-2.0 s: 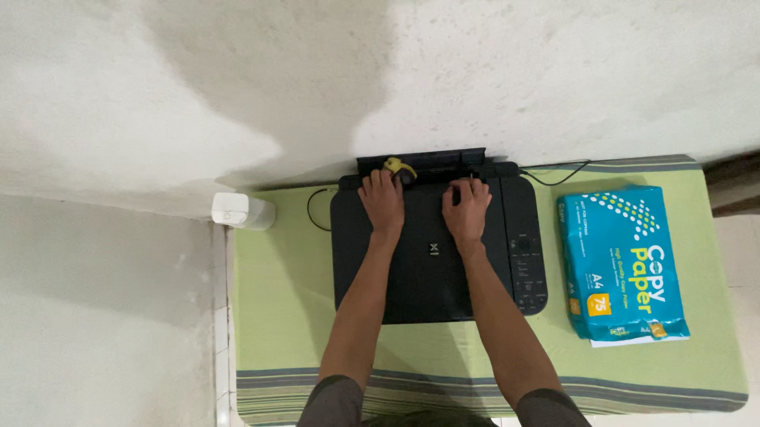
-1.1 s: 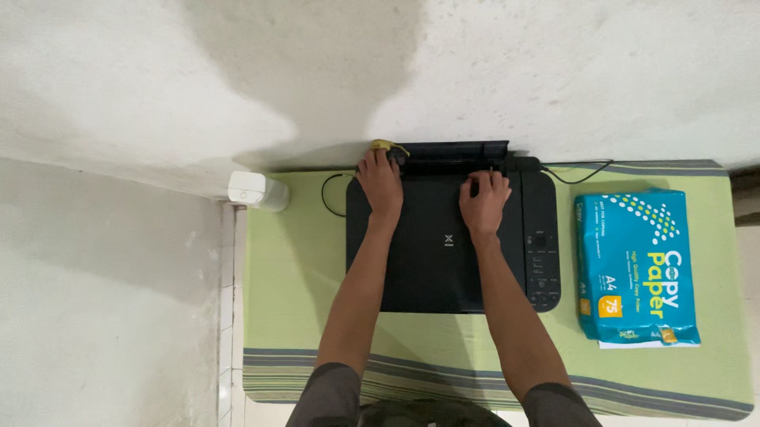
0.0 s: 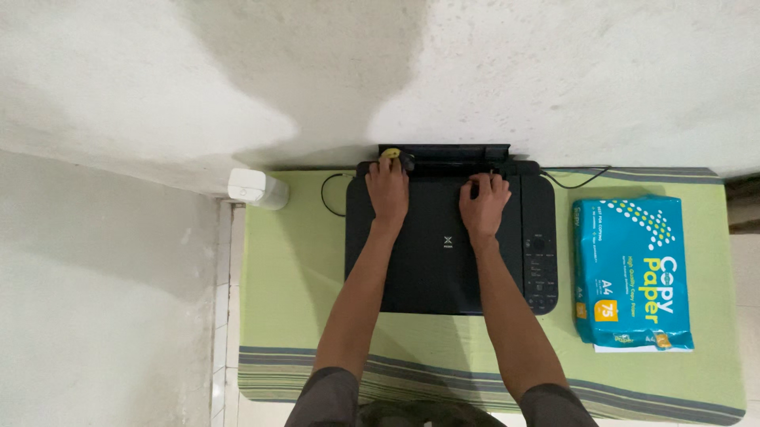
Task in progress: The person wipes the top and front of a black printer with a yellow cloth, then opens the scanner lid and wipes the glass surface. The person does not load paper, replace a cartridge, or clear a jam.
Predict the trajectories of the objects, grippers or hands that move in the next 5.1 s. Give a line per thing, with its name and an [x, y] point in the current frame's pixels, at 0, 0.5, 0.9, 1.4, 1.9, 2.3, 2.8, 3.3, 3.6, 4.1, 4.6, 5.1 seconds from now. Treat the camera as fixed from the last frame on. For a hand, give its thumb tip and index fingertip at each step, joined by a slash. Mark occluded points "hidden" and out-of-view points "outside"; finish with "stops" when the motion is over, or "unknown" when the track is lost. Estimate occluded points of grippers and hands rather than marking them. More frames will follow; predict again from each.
yellow cloth: [394, 158] [390, 162] [399, 162] [403, 165] [396, 157] [392, 161] [403, 161] [408, 159] [409, 164] [393, 168] [389, 163] [387, 172]
left hand: [403, 171]/[397, 161] [394, 172]/[388, 168] [403, 180]/[400, 168] [413, 177]/[403, 169] [406, 169]/[396, 155] [391, 167]/[379, 155] [417, 173]/[413, 158] [409, 183]/[403, 161] [420, 190]/[404, 167] [380, 201]/[377, 188] [369, 196]/[363, 184] [376, 194]/[368, 182]
right hand: [470, 182]/[473, 178] [468, 183]/[472, 180] [469, 183]/[473, 180] [469, 182]/[473, 180] [469, 182]/[473, 179] [468, 182]/[472, 178] [469, 181]/[474, 178] [469, 180]/[473, 175] [442, 178]/[450, 164] [381, 181]/[397, 161] [393, 167]/[394, 153] [391, 172]/[390, 158]

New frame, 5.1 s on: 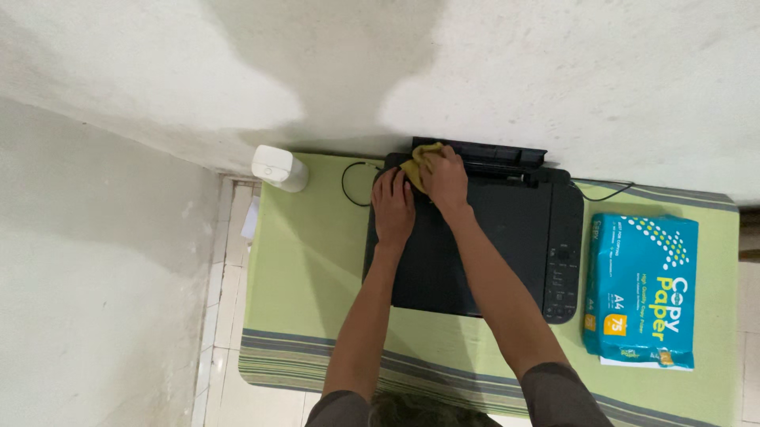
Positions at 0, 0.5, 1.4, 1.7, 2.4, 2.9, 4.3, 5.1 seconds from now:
yellow cloth: [420, 164] [435, 166] [438, 160] [427, 140] [450, 154] [447, 157] [468, 156] [469, 158]
left hand: [408, 185]/[402, 172] [416, 174]/[405, 154] [420, 171]/[413, 149] [413, 169]/[410, 157] [416, 174]/[418, 153] [424, 175]/[426, 151] [431, 173]/[423, 155] [437, 179]/[431, 155]
right hand: [425, 163]/[426, 149] [438, 176]/[440, 159] [442, 165]/[446, 150] [427, 156]/[431, 136] [450, 162]/[455, 148] [446, 167]/[450, 151] [470, 162]/[474, 149] [466, 165]/[478, 151]

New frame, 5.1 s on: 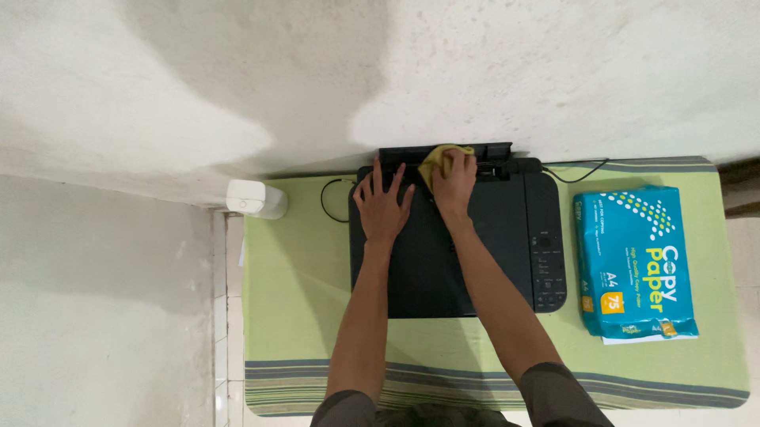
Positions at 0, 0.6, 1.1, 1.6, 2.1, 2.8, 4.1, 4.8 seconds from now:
yellow cloth: [439, 161] [421, 161] [429, 163] [470, 163] [458, 166] [483, 167] [497, 160] [498, 160]
right hand: [439, 169]/[447, 154] [420, 171]/[422, 158] [428, 172]/[429, 159] [469, 170]/[474, 162] [460, 169]/[464, 162] [493, 172]/[496, 157] [496, 162]/[504, 155] [495, 169]/[502, 156]

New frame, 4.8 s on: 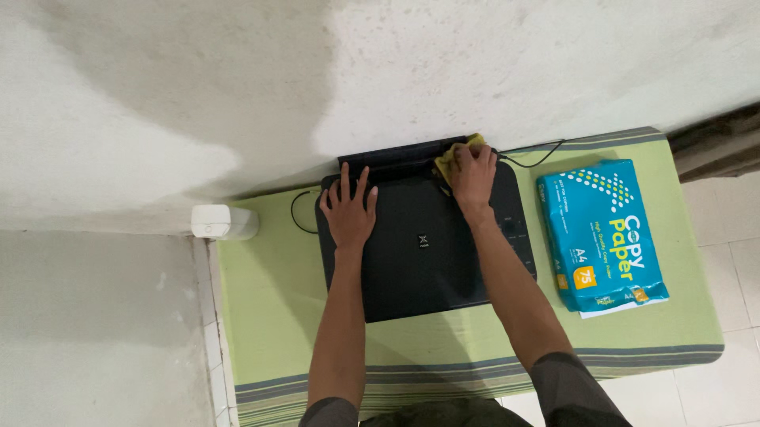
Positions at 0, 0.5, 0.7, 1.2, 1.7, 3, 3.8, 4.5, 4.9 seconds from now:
yellow cloth: [457, 154] [480, 167] [481, 169] [446, 158] [447, 154] [417, 167] [443, 167] [409, 168] [422, 162]
left hand: [373, 191]/[365, 170] [373, 190]/[365, 171] [371, 190]/[364, 180] [408, 203]/[397, 183] stops
right hand: [455, 163]/[460, 150] [476, 175]/[490, 160] [479, 183]/[500, 163] [455, 168]/[460, 150] [454, 158]/[463, 144] [426, 173]/[432, 161] [448, 169]/[455, 163] [414, 177]/[415, 164] [427, 172]/[429, 159]

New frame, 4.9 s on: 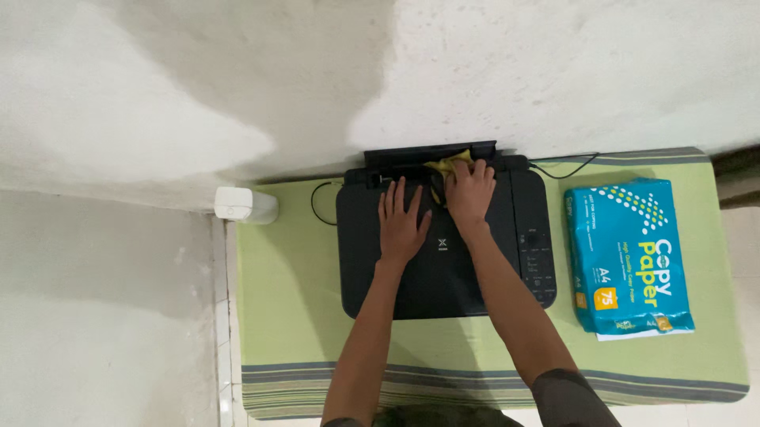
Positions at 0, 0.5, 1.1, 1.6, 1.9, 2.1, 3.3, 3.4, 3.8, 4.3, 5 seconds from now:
yellow cloth: [448, 166] [415, 171] [408, 172] [384, 181] [409, 172] [373, 179] [348, 177] [348, 176] [349, 185] [349, 178] [351, 179]
left hand: [428, 212]/[418, 188] [387, 219]/[372, 198] [383, 219]/[367, 200] [383, 220]/[368, 202] [383, 220]/[369, 200] [386, 222]/[366, 203] [374, 219]/[346, 204] [367, 221]/[344, 204] [360, 218]/[344, 204] [373, 189]/[357, 173] [367, 198]/[358, 185]
right hand: [451, 176]/[455, 164] [417, 177]/[424, 166] [414, 177]/[423, 170] [395, 189]/[397, 178] [411, 180]/[417, 174] [373, 189]/[375, 178] [349, 189]/[350, 174] [351, 188]/[355, 173] [362, 204]/[357, 185] [421, 207]/[427, 189] [418, 209]/[426, 193]

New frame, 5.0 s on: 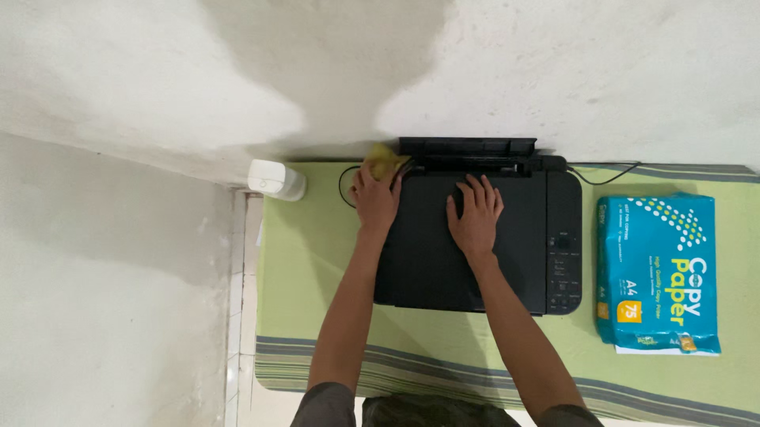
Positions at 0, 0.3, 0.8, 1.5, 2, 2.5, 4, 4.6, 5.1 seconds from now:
left hand: [397, 184]/[388, 170] [374, 165]/[359, 154] [397, 164]/[386, 149] [397, 166]/[385, 155] [398, 181]/[386, 168] [382, 159]/[369, 157] [388, 157]/[384, 151] [393, 164]/[388, 153] [393, 172]/[392, 162]

